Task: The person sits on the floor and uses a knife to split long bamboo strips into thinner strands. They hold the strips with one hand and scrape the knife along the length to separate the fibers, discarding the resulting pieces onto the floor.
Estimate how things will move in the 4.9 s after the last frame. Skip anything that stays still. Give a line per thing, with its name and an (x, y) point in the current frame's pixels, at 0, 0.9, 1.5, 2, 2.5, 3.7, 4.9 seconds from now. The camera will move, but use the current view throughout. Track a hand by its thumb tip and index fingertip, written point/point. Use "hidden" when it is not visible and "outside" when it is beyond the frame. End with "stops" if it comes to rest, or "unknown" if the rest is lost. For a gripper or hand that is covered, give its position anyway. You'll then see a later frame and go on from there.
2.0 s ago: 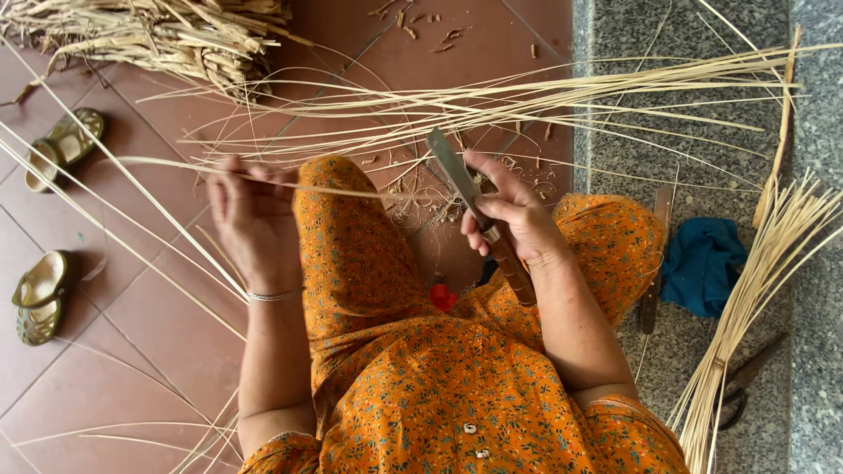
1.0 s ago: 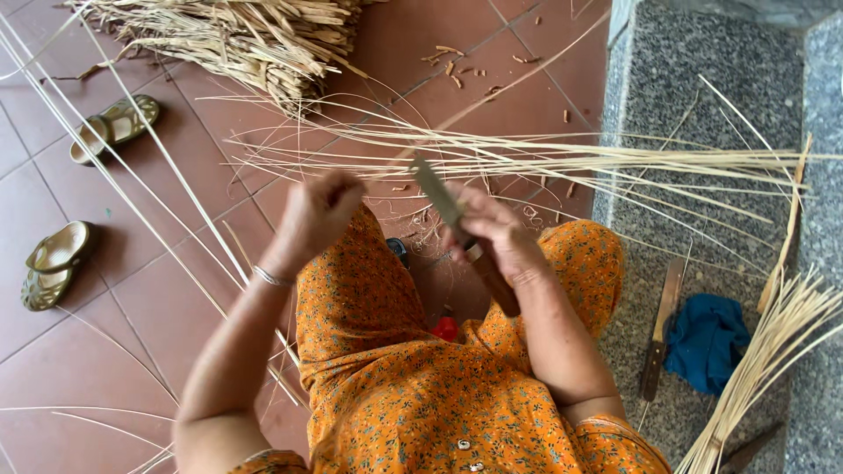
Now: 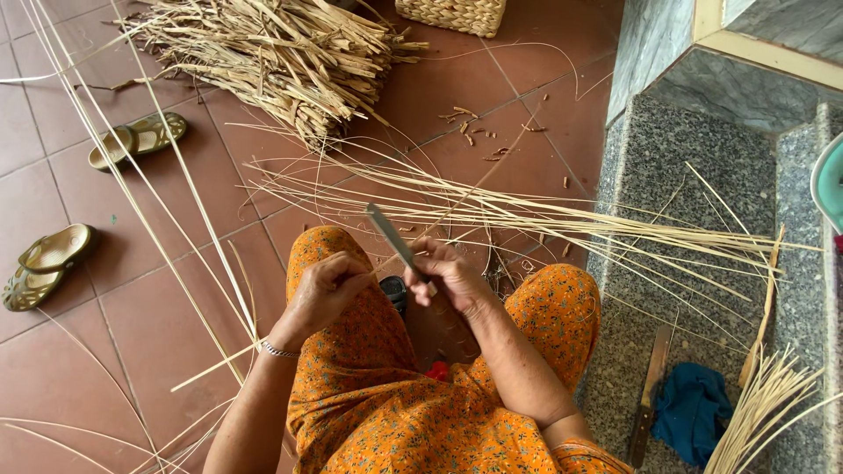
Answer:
broad knife with ridged wooden handle: (421, 275) (486, 248) (441, 273) (474, 255) (499, 246) (623, 269) (634, 255)
long thin bamboo strip: (415, 246) (373, 260) (392, 263) (450, 234) (455, 234) (352, 235) hidden
left hand: (369, 280)/(365, 276) (305, 294)/(303, 292) (405, 259)/(402, 260) (381, 265)/(375, 265) (328, 289)/(323, 288) (166, 238)/(169, 244) outside
right hand: (419, 260)/(410, 255) (489, 227)/(483, 213) (438, 255)/(435, 246) (477, 239)/(473, 229) (510, 226)/(505, 218) (639, 255)/(642, 239) (660, 213)/(649, 217)

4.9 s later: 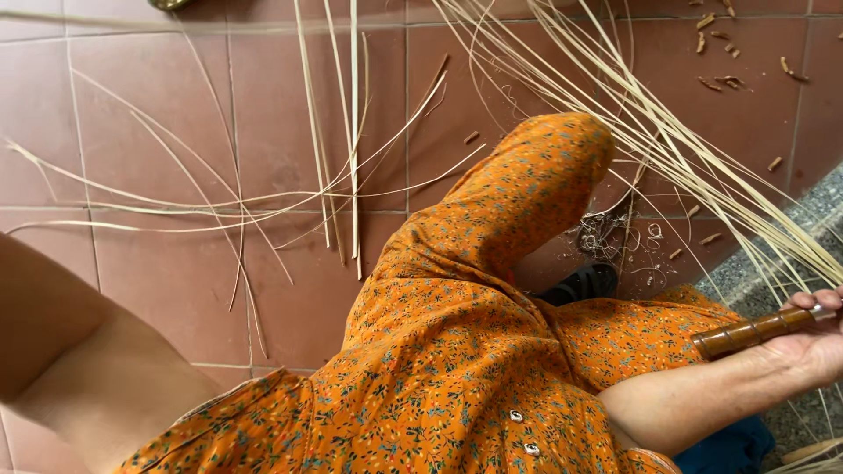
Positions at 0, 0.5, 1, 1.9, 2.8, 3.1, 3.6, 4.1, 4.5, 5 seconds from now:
broad knife with ridged wooden handle: (806, 316) (814, 318) (823, 321) (840, 367) (728, 294) (744, 259) (718, 239) (632, 231) (702, 264) (748, 284)
long thin bamboo strip: hidden (205, 240) (247, 221) hidden hidden hidden hidden hidden hidden hidden
long thin bamboo strip: hidden hidden hidden hidden (746, 191) (721, 190) (632, 159) (726, 213) (824, 267) (777, 255)
left hand: outside outside (209, 235)/(202, 238) (493, 131)/(499, 118) (711, 176)/(717, 173) (615, 145)/(617, 142) (399, 96)/(398, 93) (626, 179)/(636, 163) (584, 152)/(585, 149) (537, 104)/(545, 90)

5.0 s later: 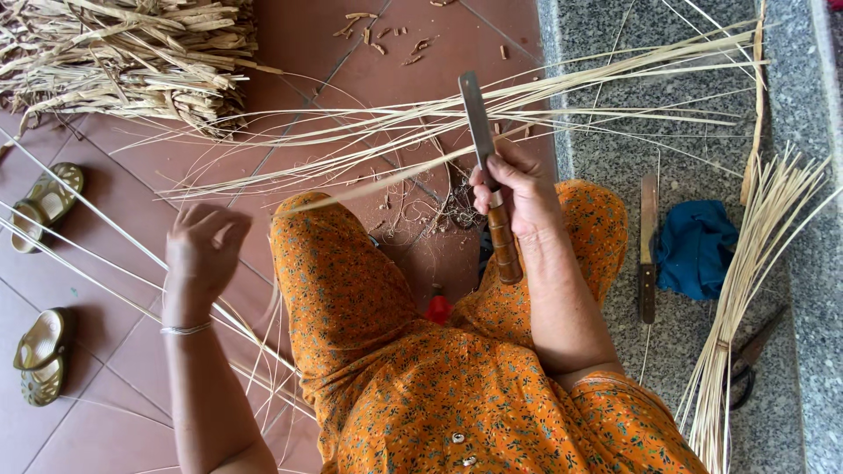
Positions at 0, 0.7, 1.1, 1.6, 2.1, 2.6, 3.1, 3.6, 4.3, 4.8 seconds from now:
broad knife with ridged wooden handle: (490, 180) (474, 195) (514, 175) (583, 149) (443, 215) (458, 214) (502, 180) (579, 159) (530, 159) (435, 215)
long thin bamboo strip: (481, 149) (463, 160) (428, 171) (309, 127) (420, 183) (406, 192) (393, 194) (301, 199) (348, 212) (379, 195)
left hand: (252, 221)/(245, 209) (378, 198)/(379, 198) (333, 211)/(337, 210) (294, 182)/(291, 177) (394, 203)/(403, 194) (397, 202)/(401, 206) (350, 216)/(356, 213) (299, 216)/(299, 213) (329, 225)/(332, 231) (382, 202)/(384, 194)
right hand: (495, 158)/(488, 143) (477, 177)/(465, 163) (520, 155)/(516, 138) (600, 133)/(591, 110) (439, 197)/(427, 180) (452, 194)/(444, 185) (507, 154)/(502, 137) (594, 130)/(590, 110) (534, 119)/(523, 101) (423, 194)/(401, 180)

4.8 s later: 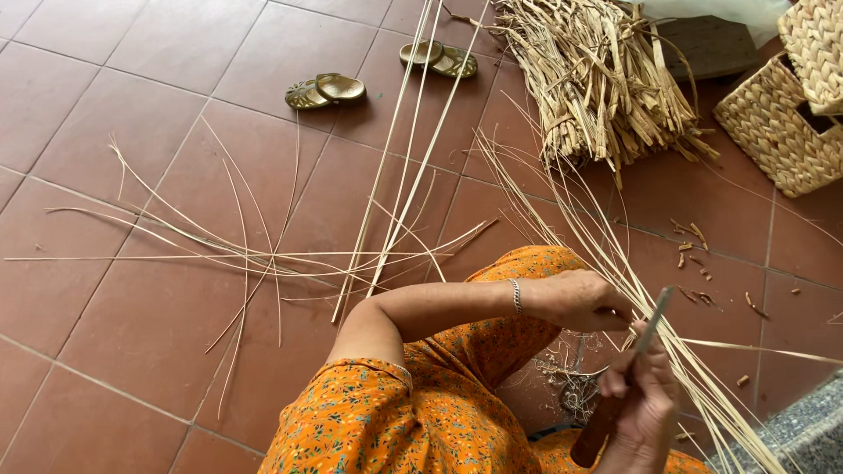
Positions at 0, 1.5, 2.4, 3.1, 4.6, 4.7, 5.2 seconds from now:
broad knife with ridged wooden handle: (624, 378) (627, 381) (628, 378) (681, 387) (704, 440) (718, 449) (700, 444)
long thin bamboo strip: (619, 320) (580, 304) (492, 205) (446, 110) hidden hidden hidden
left hand: (623, 330)/(627, 327) (574, 307)/(578, 304) (533, 264)/(560, 236) (482, 123)/(478, 131) (525, 157)/(528, 160) (588, 172)/(597, 173) (605, 325)/(625, 315)
right hand: (642, 361)/(639, 333) (646, 361)/(643, 337) (663, 358)/(664, 332) (722, 367)/(715, 345) (739, 437)/(746, 422) (754, 455)/(763, 438) (734, 447)/(745, 426)

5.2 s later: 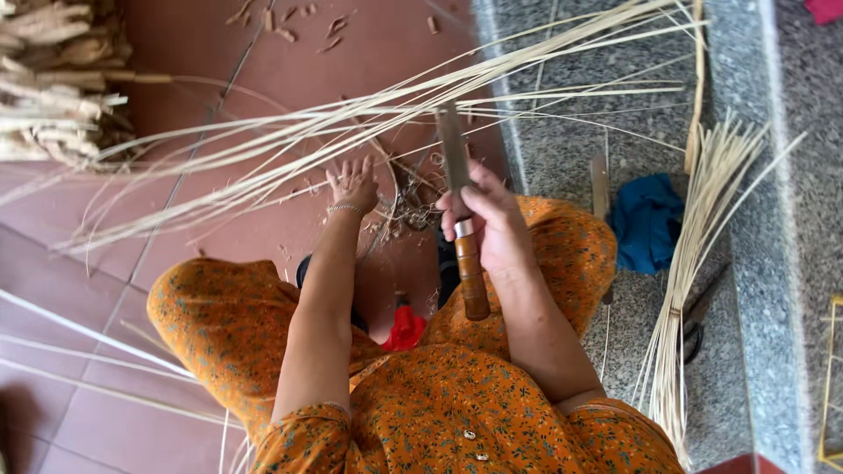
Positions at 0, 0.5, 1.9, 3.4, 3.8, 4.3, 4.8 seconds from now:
broad knife with ridged wooden handle: (462, 215) (455, 225) (362, 265) (374, 262) (370, 277) (399, 243) (393, 240)
long thin bamboo strip: hidden (384, 141) (341, 211) (333, 237) (335, 249) (343, 226) (383, 189)
left hand: (378, 182)/(372, 157) (353, 146)/(353, 146) (269, 294)/(266, 281) (281, 301)/(280, 285) (300, 292)/(304, 279) (235, 333)/(238, 318) (233, 337)/(202, 302)
right hand: (469, 188)/(457, 159) (458, 198)/(434, 167) (352, 248)/(321, 217) (366, 246)/(348, 227) (362, 257)/(338, 246) (394, 221)/(374, 205) (388, 220)/(373, 203)

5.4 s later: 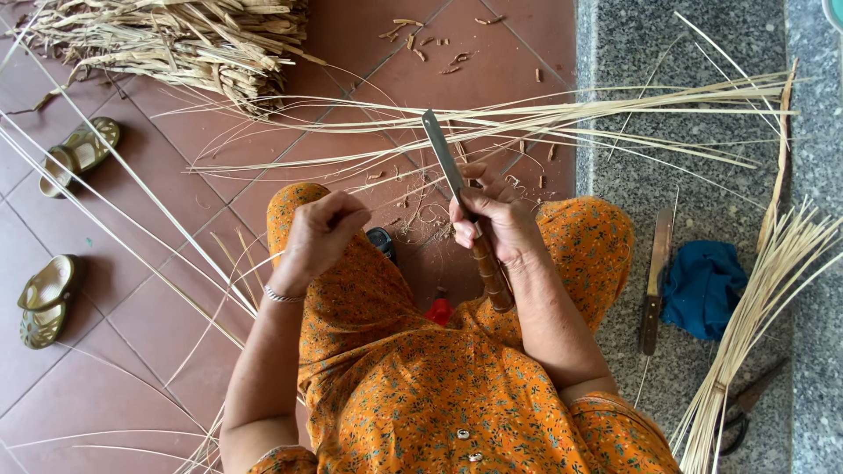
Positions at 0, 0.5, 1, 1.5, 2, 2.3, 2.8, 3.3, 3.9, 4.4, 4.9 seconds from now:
broad knife with ridged wooden handle: (468, 213) (504, 197) (465, 214) (544, 181) (505, 188) (478, 204) (487, 226) (407, 242) (430, 204) (412, 225) (451, 196)
long thin bamboo strip: (428, 184) (403, 188) (394, 204) (336, 196) (315, 194) (290, 160) (383, 177) (393, 199) (374, 193) (397, 176) (395, 189)
left hand: (367, 215)/(363, 214) (297, 231)/(298, 226) (398, 207)/(398, 201) (344, 200)/(340, 200) (388, 209)/(381, 191) (289, 158)/(307, 148) (366, 211)/(395, 212) (356, 232)/(359, 226) (277, 283)/(280, 278) (342, 246)/(332, 222) (307, 258)/(306, 251)
right hand: (472, 193)/(460, 174) (510, 178)/(499, 155) (468, 196)/(460, 183) (556, 155)/(548, 124) (515, 164)/(501, 131) (484, 182)/(471, 151) (492, 209)/(463, 160) (398, 227)/(374, 205) (427, 185)/(408, 159) (409, 208)/(391, 182) (450, 180)/(440, 155)

